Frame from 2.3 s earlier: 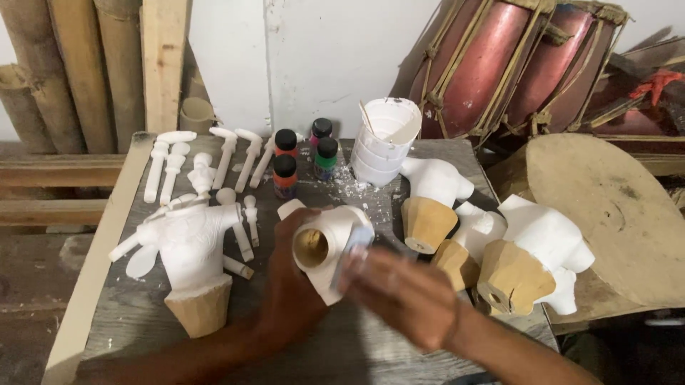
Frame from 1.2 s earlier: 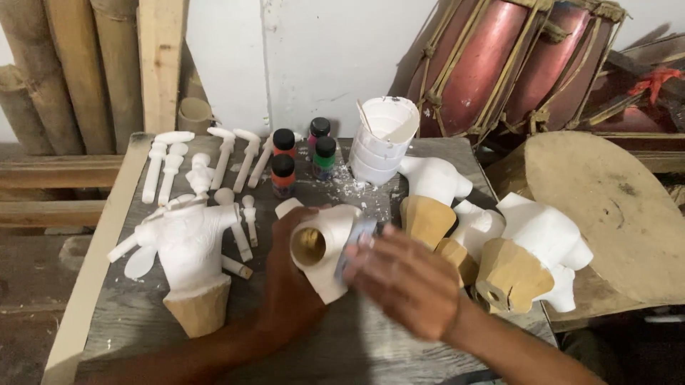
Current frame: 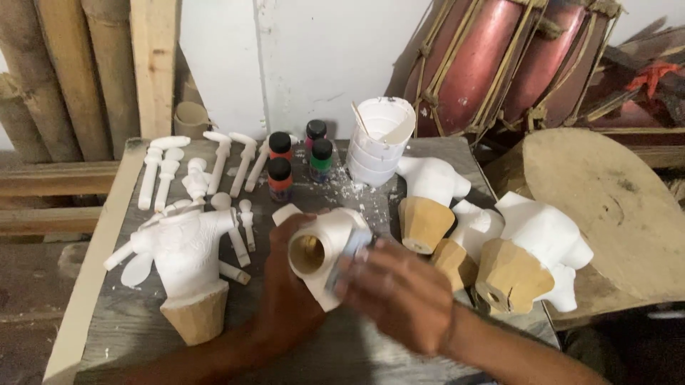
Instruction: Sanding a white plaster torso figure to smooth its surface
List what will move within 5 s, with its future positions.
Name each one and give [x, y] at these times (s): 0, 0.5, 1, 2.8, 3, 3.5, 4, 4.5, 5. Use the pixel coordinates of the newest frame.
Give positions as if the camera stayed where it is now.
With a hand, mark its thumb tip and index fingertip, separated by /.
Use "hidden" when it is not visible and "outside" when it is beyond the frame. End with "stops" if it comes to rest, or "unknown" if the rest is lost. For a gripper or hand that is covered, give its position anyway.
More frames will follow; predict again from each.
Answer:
small gray sandpaper piece: [351, 255] [358, 236] [354, 251] [362, 240] [356, 253] [353, 260] [361, 241] [373, 240] [362, 247]
right hand: [347, 284]/[344, 283] [351, 269]/[348, 265] [342, 287]/[349, 274] [361, 273]/[357, 261] [354, 276]/[351, 275] [350, 283]/[354, 267] [376, 247]/[368, 241] [383, 242]/[375, 236] [368, 261]/[362, 257]

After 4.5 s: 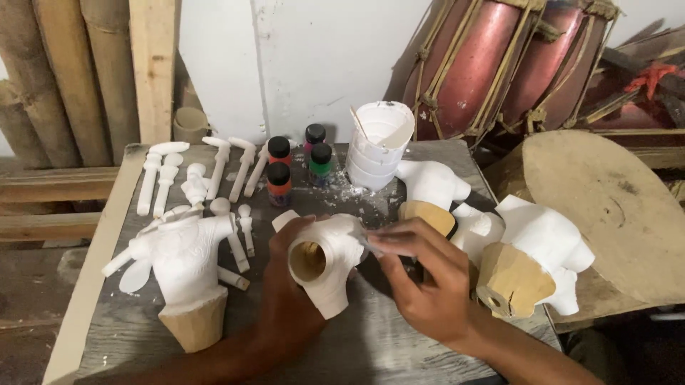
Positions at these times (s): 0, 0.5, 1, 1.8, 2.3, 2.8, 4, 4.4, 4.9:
white torso figure with wooden base: [321, 258] [320, 258] [317, 250] [317, 248] [329, 247] [340, 255] [327, 262] stops
small gray sandpaper piece: [369, 244] [359, 251] [358, 243] [356, 251] [369, 235] [374, 225] [339, 285] [351, 269] [359, 274]
left hand: [351, 272]/[303, 220] [349, 267]/[303, 220] [345, 276]/[297, 216] [345, 275]/[296, 217] [352, 270]/[283, 197] [363, 284]/[327, 226] [314, 249]/[329, 225] [314, 245]/[334, 227] [316, 245]/[340, 230]
right hand: [380, 246]/[372, 240] [365, 265]/[359, 262] [364, 263]/[361, 261] [362, 264]/[361, 258] [377, 240]/[373, 232] [374, 246]/[376, 229] [354, 282]/[347, 277] [349, 266]/[350, 261] [355, 267]/[366, 270]

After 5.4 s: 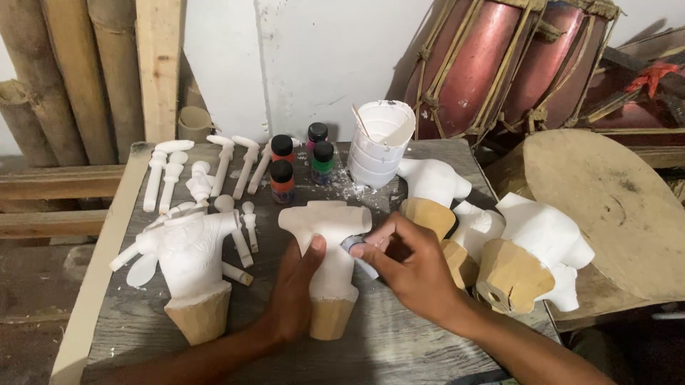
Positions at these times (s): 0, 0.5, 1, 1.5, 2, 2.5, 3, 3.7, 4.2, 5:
small gray sandpaper piece: [358, 252] [346, 267] [347, 276] [356, 256] [351, 253] [331, 240] [348, 244] [340, 253] [346, 258] [336, 271]
left hand: [316, 238]/[337, 222] [316, 238]/[336, 227] [316, 239]/[346, 231] [311, 238]/[340, 222] [314, 238]/[334, 218] [302, 234]/[322, 215] [302, 234]/[330, 212] [311, 232]/[323, 232] [319, 234]/[322, 214] [313, 234]/[324, 225]
right hand: [354, 258]/[363, 256] [346, 272]/[354, 271] [348, 269]/[355, 271] [351, 257]/[364, 259] [352, 256]/[367, 254] [341, 246]/[349, 237] [349, 249]/[362, 243] [345, 263]/[349, 256] [343, 266]/[346, 263] [339, 271]/[342, 268]

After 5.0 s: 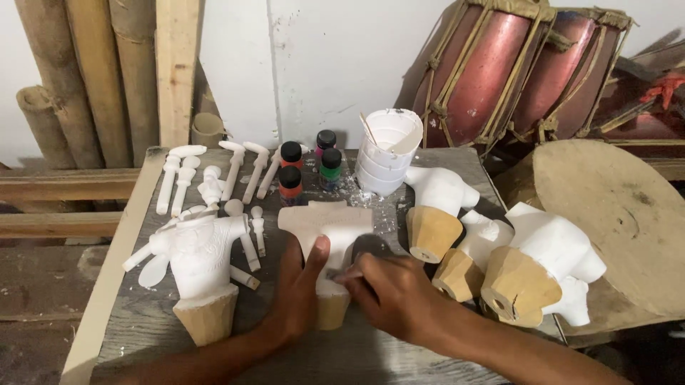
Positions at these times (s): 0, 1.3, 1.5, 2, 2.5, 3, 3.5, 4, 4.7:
white torso figure with wooden base: [331, 258] [333, 258] [332, 256] [336, 258] [340, 254] [348, 251] stops
small gray sandpaper piece: [341, 275] [339, 274] [345, 264] [352, 253] [354, 243] [349, 250] [348, 259] [353, 244] [346, 259]
left hand: [319, 238]/[331, 229] [316, 237]/[328, 224] [316, 237]/[332, 225] [320, 241]/[329, 234] [338, 259]/[336, 222] [370, 285]/[340, 256] [373, 298]/[340, 258] [373, 295]/[345, 247] [374, 296]/[345, 252]
right hand: [344, 274]/[347, 272] [347, 271]/[349, 276] [352, 264]/[355, 267] [355, 260]/[354, 258] [363, 249]/[356, 244] [356, 259]/[360, 256] [358, 260]/[352, 261] [362, 252]/[355, 248] [357, 260]/[358, 262]

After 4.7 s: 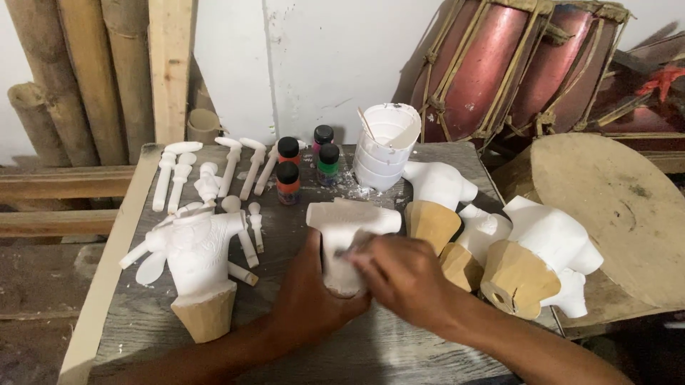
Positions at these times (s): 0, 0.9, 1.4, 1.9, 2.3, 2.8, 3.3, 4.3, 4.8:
right hand: [356, 256]/[356, 257] [356, 253]/[353, 251] [353, 261]/[358, 273] [348, 260]/[344, 255] [357, 251]/[350, 246] [354, 254]/[350, 250] [354, 254]/[350, 252] [356, 255]/[352, 251] [355, 256]/[357, 250]

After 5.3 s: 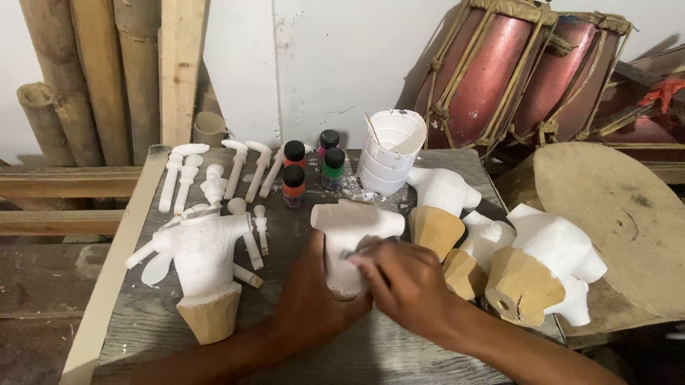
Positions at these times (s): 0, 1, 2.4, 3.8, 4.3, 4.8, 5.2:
small gray sandpaper piece: [348, 256] [349, 255] [354, 246] [350, 250] [357, 245] [352, 249] [352, 251]
left hand: [378, 287]/[346, 251] [380, 287]/[351, 246] [378, 287]/[348, 250] [376, 277]/[351, 236] [359, 260]/[346, 230] [348, 255]/[348, 236] [367, 279]/[349, 240]
right hand: [359, 260]/[352, 257] [357, 263]/[357, 260] [366, 254]/[358, 249] [364, 255]/[358, 248] [369, 252]/[365, 246] [367, 253]/[362, 245] [366, 259]/[360, 250]

